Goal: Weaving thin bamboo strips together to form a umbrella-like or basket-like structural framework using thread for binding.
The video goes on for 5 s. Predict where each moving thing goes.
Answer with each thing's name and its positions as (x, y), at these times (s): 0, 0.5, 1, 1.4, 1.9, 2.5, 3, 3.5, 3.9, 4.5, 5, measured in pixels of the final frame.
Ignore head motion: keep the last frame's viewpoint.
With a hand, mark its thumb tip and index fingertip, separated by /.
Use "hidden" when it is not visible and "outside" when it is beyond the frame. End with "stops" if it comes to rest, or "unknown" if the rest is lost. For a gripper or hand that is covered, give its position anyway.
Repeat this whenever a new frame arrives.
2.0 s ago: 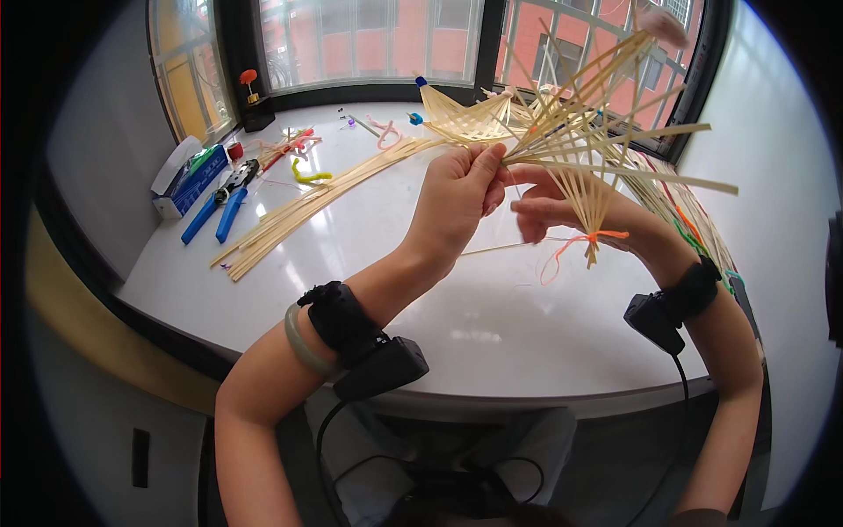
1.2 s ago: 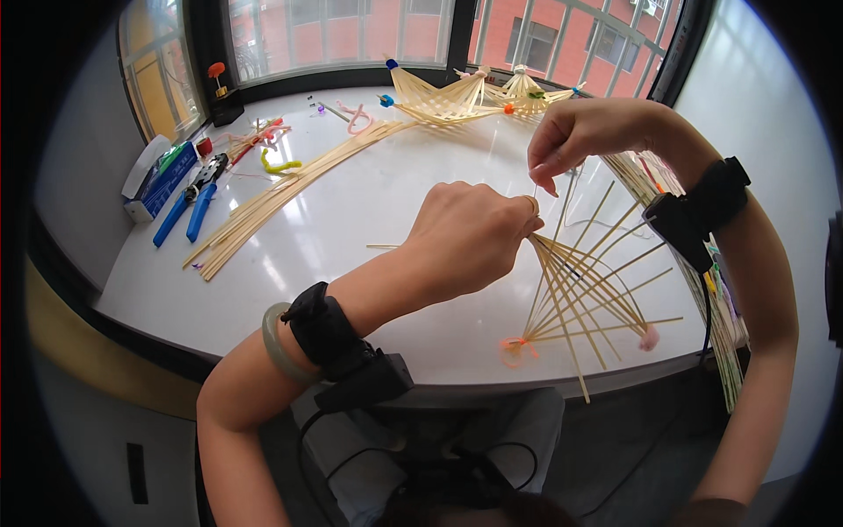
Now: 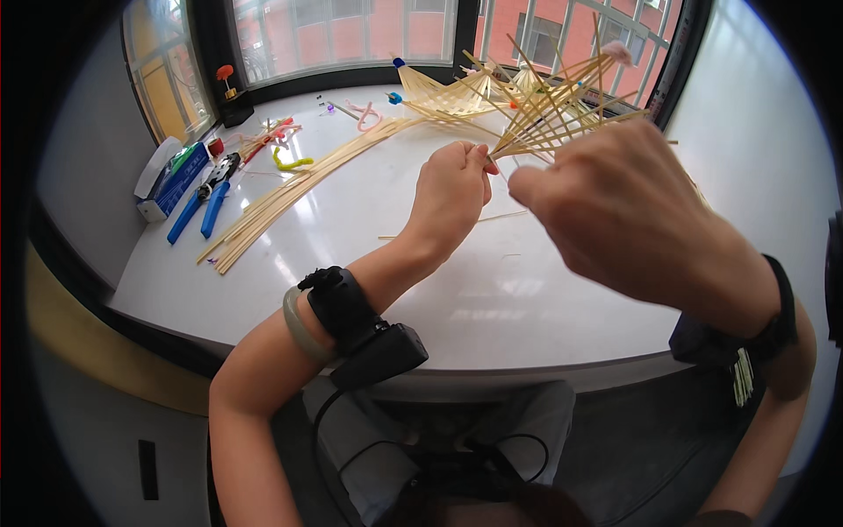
woven bamboo strip framework with pink and orange ties: (547, 116) (469, 41) (523, 104) (547, 119) (526, 212) (545, 230) (544, 234) (552, 245) (553, 241) (520, 213) (519, 207)
thin pink thread: (503, 175) (562, 181) (557, 234) (527, 237) (553, 269) (517, 263) (536, 250) (579, 226) (538, 159) (504, 183) (493, 181)
left hand: (483, 146)/(491, 176) (438, 105)/(459, 121) (467, 139)/(479, 163) (478, 143)/(487, 168) (495, 224)/(488, 233) (499, 255)/(499, 252) (515, 253)/(506, 244) (515, 258)/(513, 255) (512, 251)/(508, 253) (516, 241)/(510, 251) (517, 223)/(509, 246)
right hand: (561, 192)/(544, 184) (653, 257)/(635, 236) (620, 233)/(628, 230) (500, 191)/(491, 174) (536, 230)/(532, 225) (529, 265)/(517, 262) (554, 254)/(553, 253) (562, 207)/(575, 199) (565, 80)/(575, 68) (544, 262)/(530, 237) (511, 262)/(517, 255)

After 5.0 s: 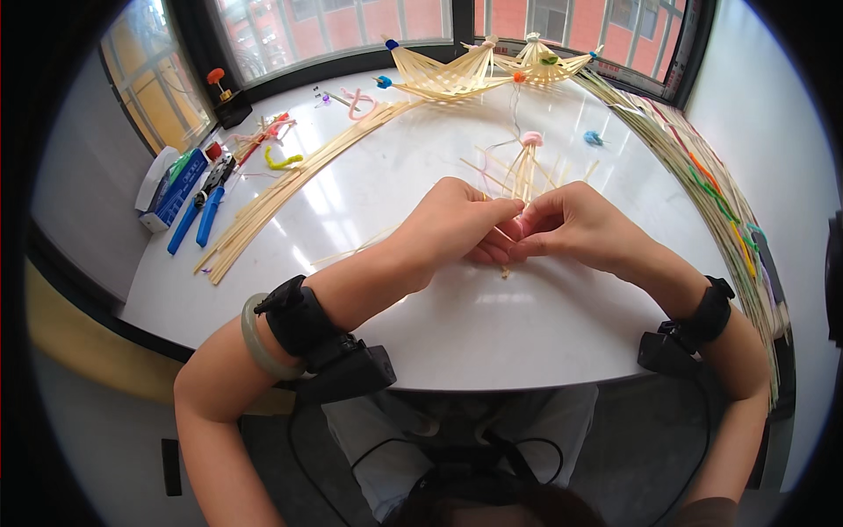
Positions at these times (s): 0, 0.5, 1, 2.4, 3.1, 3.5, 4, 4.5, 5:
woven bamboo strip framework with pink and orange ties: (524, 192) (518, 193) (519, 195) (513, 200) (508, 193) (508, 200) (502, 199) (497, 196) (509, 202)
thin pink thread: (493, 165) (488, 172) (489, 171) (496, 179) (500, 180) (489, 175) (484, 177) (491, 175) (492, 176)
left hand: (521, 211)/(516, 237) (512, 238)/(505, 237) (501, 244)/(492, 242) (496, 242)/(473, 246) (505, 246)/(500, 246) (499, 246)/(491, 240) (510, 252)/(502, 250) (498, 246)/(498, 247) (500, 240)/(493, 232)
right hand: (518, 256)/(526, 246) (522, 235)/(520, 240) (518, 224)/(520, 230) (521, 239)/(531, 238) (525, 248)/(522, 235) (533, 239)/(532, 214) (524, 223)/(521, 207) (524, 263)/(518, 237) (521, 256)/(522, 250)

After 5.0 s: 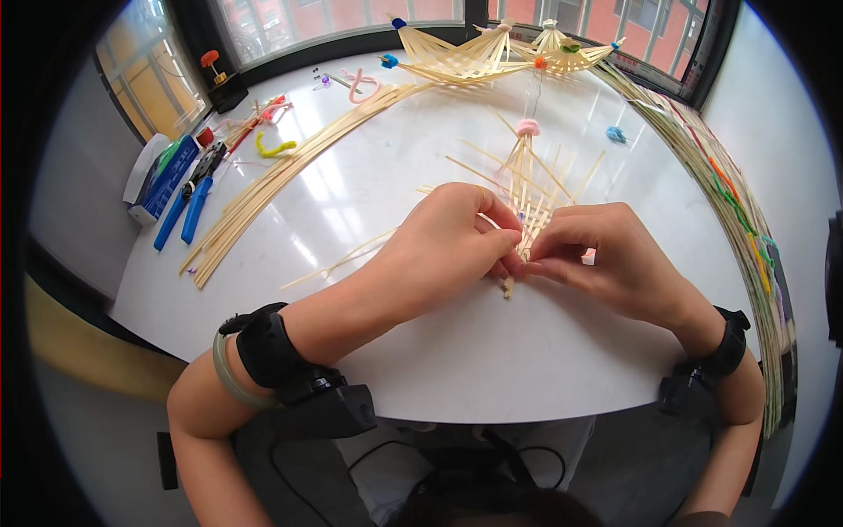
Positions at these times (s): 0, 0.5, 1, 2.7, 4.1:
left hand: (517, 247)/(509, 236) (513, 262)/(508, 240) (511, 260)/(499, 233) (507, 253)/(499, 251) (486, 260)/(480, 256)

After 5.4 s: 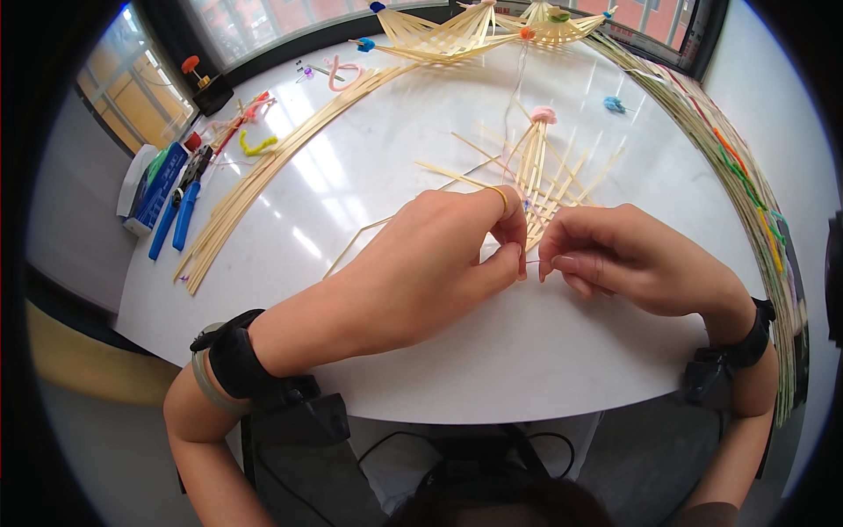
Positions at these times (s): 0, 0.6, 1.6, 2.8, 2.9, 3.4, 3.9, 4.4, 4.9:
woven bamboo strip framework with pink and orange ties: (537, 195) (537, 201) (542, 211) (538, 200) (536, 201) (542, 192) (542, 200) (547, 202) (564, 212)
thin pink thread: (532, 261) (572, 252) (553, 218) (539, 219) (537, 221) (536, 251) (556, 274) (597, 278) (541, 249)
left hand: (500, 249)/(506, 247) (482, 276)/(485, 269) (491, 311)/(511, 310) (484, 254)/(490, 239) (479, 268)/(492, 251) (516, 287)/(530, 283) (525, 293)/(529, 281) (534, 282)/(521, 269) (537, 284)/(527, 275)
right hand: (570, 268)/(562, 278) (598, 243)/(601, 274) (565, 278)/(575, 269) (551, 286)/(561, 273) (551, 283)/(563, 270) (550, 277)/(559, 271) (565, 255)/(571, 264) (660, 276)/(659, 265) (521, 164)/(526, 127)

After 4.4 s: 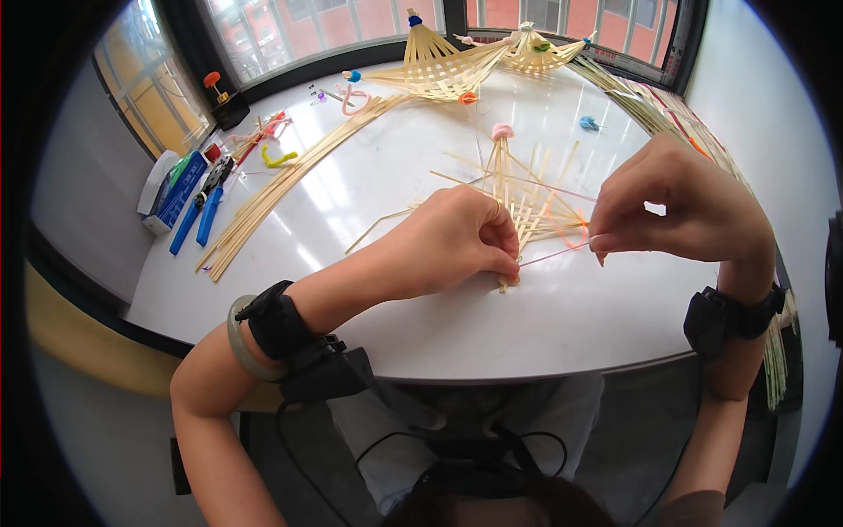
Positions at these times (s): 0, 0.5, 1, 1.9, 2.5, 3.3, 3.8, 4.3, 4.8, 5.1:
woven bamboo strip framework with pink and orange ties: (520, 204) (535, 212) (523, 208) (519, 206) (514, 200) (511, 193) (508, 189) (500, 187) stops
thin pink thread: (556, 254) (501, 224) (337, 134) (418, 228) (419, 223) (407, 260) (405, 276) (404, 283) stops
left hand: (512, 270)/(501, 260) (514, 271)/(506, 265) (511, 272)/(504, 266) (515, 273)/(505, 266) (508, 270)/(500, 266) (490, 256)/(493, 238) stops
right hand: (607, 247)/(609, 241) (482, 165)/(489, 141) (485, 45)/(469, 34) (547, 272)/(554, 265) (548, 256)/(542, 247) (533, 252)/(519, 239) (519, 267)/(513, 251) (523, 258)/(511, 247) (526, 261)/(509, 255) (512, 262)/(495, 249)

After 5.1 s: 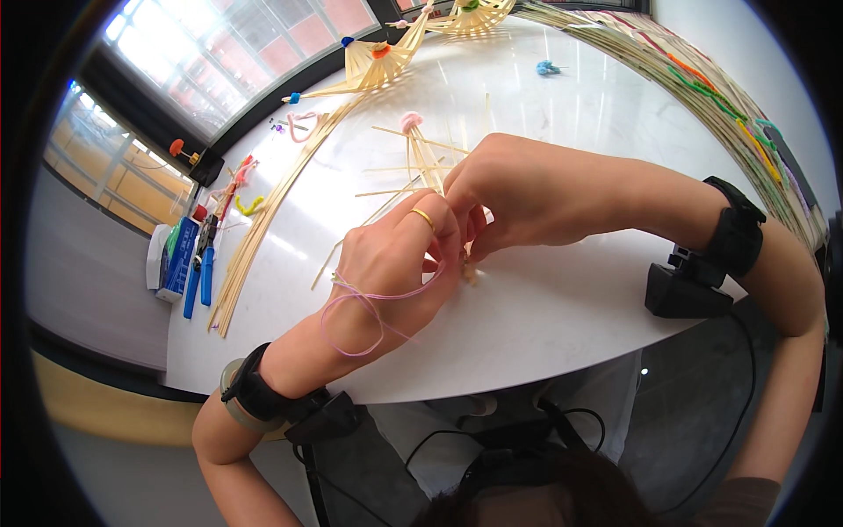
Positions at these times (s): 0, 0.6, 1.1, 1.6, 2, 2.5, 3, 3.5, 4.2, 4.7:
woven bamboo strip framework with pink and orange ties: (435, 175) (434, 176) (442, 188) (436, 181) (436, 183) (436, 182) (447, 188) (452, 182) (470, 167) (494, 131)
thin pink thread: (366, 308) (363, 306) (360, 297) (360, 296) (362, 299) (368, 313) (365, 298) (370, 281) (304, 237) (374, 182)
left hand: (456, 253)/(446, 243) (448, 253)/(438, 248) (446, 251)/(433, 244) (441, 250)/(433, 245) (441, 247)/(432, 246) (442, 246)/(439, 249) (434, 252)/(423, 252) (436, 252)/(422, 249) (332, 189)/(356, 168) (387, 168)/(406, 154)
right hand: (478, 256)/(456, 247) (484, 250)/(461, 249) (493, 230)/(473, 228) (480, 243)/(460, 239) (483, 242)/(467, 239) (487, 240)/(470, 238) (516, 235)/(516, 235) (521, 232)/(521, 228) (545, 181)/(539, 147) (551, 145)/(561, 118)

